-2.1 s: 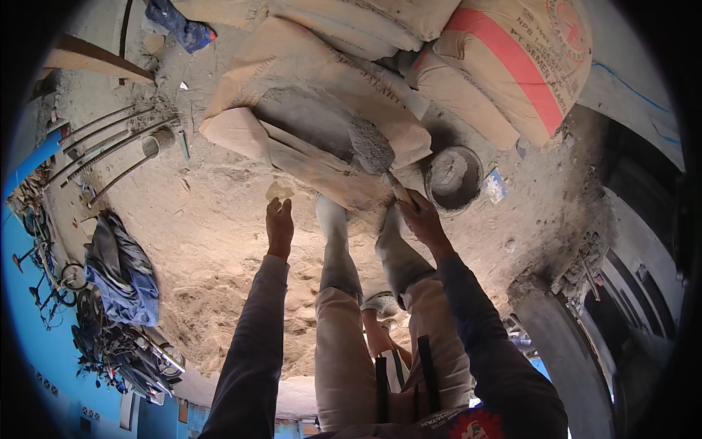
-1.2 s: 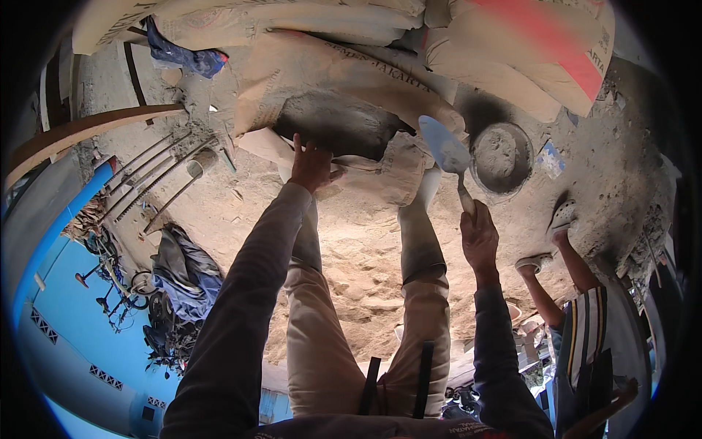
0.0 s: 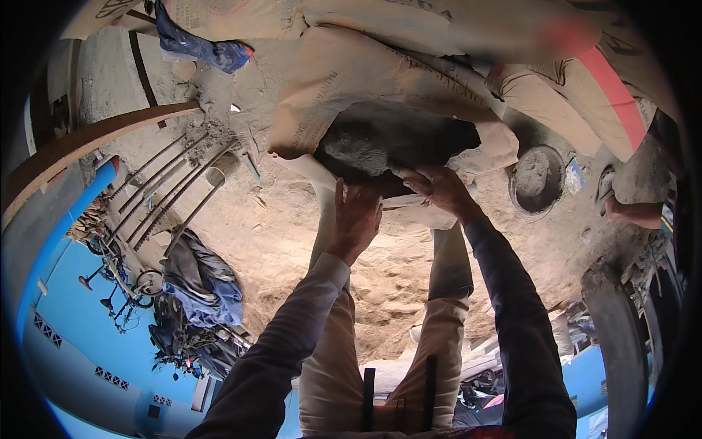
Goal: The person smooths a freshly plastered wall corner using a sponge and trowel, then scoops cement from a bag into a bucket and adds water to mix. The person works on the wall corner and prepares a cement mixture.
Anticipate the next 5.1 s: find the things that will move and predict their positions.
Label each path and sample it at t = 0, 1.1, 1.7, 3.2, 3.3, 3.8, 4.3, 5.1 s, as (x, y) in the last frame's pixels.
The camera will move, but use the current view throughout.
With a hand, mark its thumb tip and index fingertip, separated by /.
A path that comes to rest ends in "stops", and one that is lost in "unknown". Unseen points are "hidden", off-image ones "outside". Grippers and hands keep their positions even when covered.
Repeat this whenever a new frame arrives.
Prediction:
metal trowel with wooden handle: (375, 162) (505, 190) (402, 157) (428, 170) (428, 169) (423, 142) (403, 154) (427, 155)
torn-open brown paper cement bag: (389, 126) (374, 127) (378, 129) (380, 122) (380, 121) (375, 125) (384, 121) (382, 129)
left hand: (379, 207)/(377, 199) (322, 164)/(306, 161) (267, 138)/(260, 144) (295, 137)/(293, 142) (291, 135)/(292, 138) (269, 140)/(267, 143) (269, 140)/(268, 140) (342, 322)/(327, 302)
right hand: (406, 185)/(411, 174) (498, 236)/(508, 229) (422, 185)/(423, 172) (439, 206)/(444, 206) (439, 206)/(446, 205) (433, 179)/(441, 173) (403, 174)/(413, 168) (427, 189)/(430, 179)

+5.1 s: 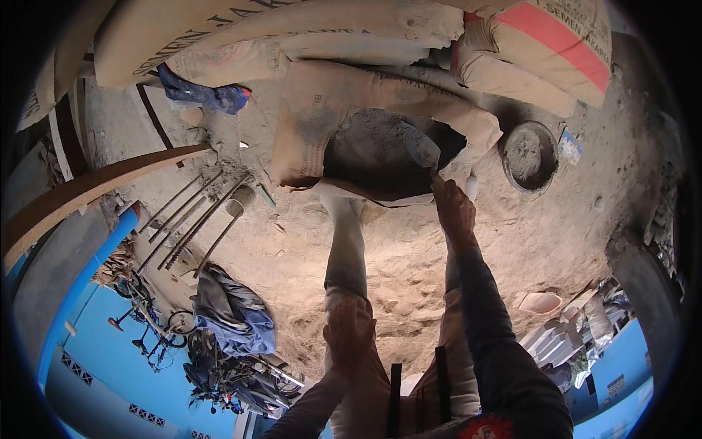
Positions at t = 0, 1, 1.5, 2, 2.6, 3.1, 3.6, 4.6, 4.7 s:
metal trowel with wooden handle: (426, 155) (418, 167) (532, 176) (526, 172) (537, 175) (416, 140) (384, 145) (534, 180) (531, 178)
left hand: (368, 321)/(352, 303) (377, 314)/(368, 301) (382, 313)/(371, 300) (381, 318)/(366, 303) (385, 317)/(367, 301) stops
right hand: (431, 185)/(432, 176) (439, 197)/(443, 193) (526, 200)/(522, 209) (526, 190)/(525, 190) (522, 215)/(533, 209) (421, 164)/(425, 152) (390, 161)/(392, 152) (527, 193)/(519, 205) (526, 191)/(518, 203)

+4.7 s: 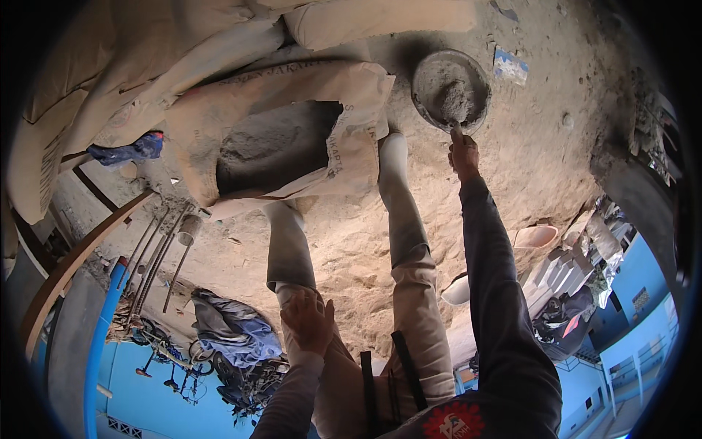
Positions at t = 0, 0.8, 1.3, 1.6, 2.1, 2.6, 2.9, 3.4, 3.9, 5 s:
metal trowel with wooden handle: (456, 110) (462, 109) (299, 134) (273, 153) (299, 154) (450, 108) (451, 105) (476, 103) (326, 120) (304, 156)
right hand: (454, 126)/(450, 142) (449, 153)/(461, 144) (315, 154)/(319, 141) (291, 160)/(293, 149) (334, 174)/(338, 157) (449, 132)/(444, 144) (449, 123)/(445, 136) (470, 132)/(476, 119) (343, 150)/(347, 136) (335, 183)/(337, 166)

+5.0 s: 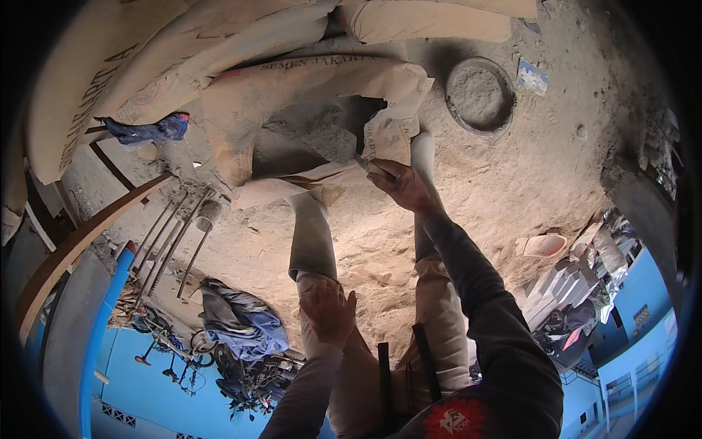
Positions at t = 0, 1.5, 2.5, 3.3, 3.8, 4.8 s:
metal trowel with wooden handle: (342, 149) (345, 115) (339, 141) (492, 110) (367, 137) (304, 140)
right hand: (372, 178)/(374, 162) (365, 138)/(363, 123) (369, 160)/(367, 147) (480, 141)/(486, 123) (400, 172)/(401, 154) (326, 150)/(320, 141)

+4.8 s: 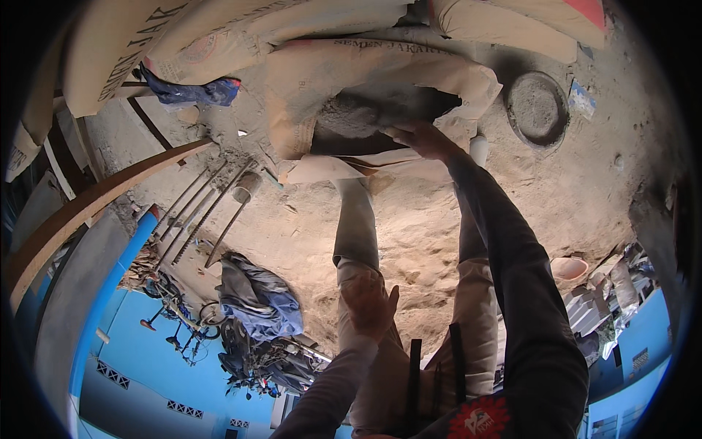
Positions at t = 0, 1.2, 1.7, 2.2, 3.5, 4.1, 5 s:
metal trowel with wooden handle: (366, 123) (495, 121) (391, 121) (380, 133) (414, 117) (350, 124) (543, 128)
left hand: (396, 288)/(378, 279) (393, 286)/(376, 273) (393, 289)/(375, 273) (396, 286)/(376, 271) (393, 287)/(375, 272) (389, 290)/(369, 276) (416, 263)/(408, 249)
right hand: (389, 137)/(382, 127) (497, 171)/(504, 155) (412, 141)/(408, 128) (416, 146)/(412, 137) (423, 153)/(427, 134) (370, 143)/(367, 127) (531, 159)/(540, 141)

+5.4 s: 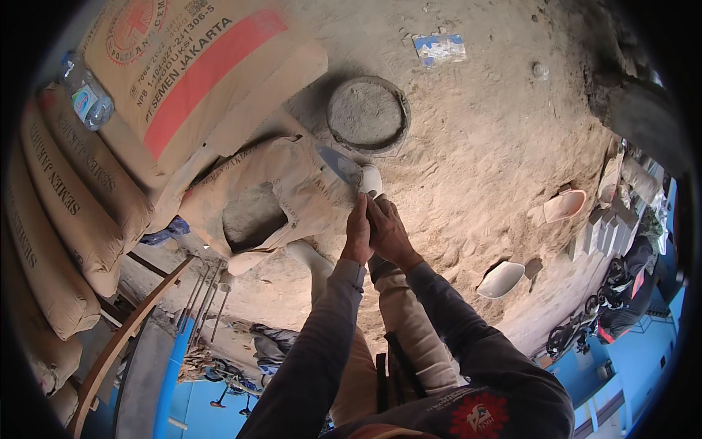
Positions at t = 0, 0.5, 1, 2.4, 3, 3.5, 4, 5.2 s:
metal trowel with wooden handle: (350, 173) (265, 311) (259, 319) (588, 148) (631, 168) (648, 148) (649, 123) hidden
dark cement-crusted bucket with wire handle: (367, 114) (355, 126) (453, 201) (524, 309) (590, 264) (619, 239) (642, 209) (660, 189)
left hand: (357, 194)/(376, 195) (287, 326)/(283, 330) (273, 337)/(263, 331) (589, 154)/(583, 132) (631, 174)/(625, 163) (648, 155)/(643, 142) (650, 132)/(645, 123) unknown
right hand: (367, 218)/(364, 192) (369, 140)/(366, 148) (468, 205)/(463, 216) (511, 321)/(512, 319) (574, 286)/(575, 283) (607, 258)/(608, 256) (637, 207)/(637, 206) (655, 201)/(656, 200)

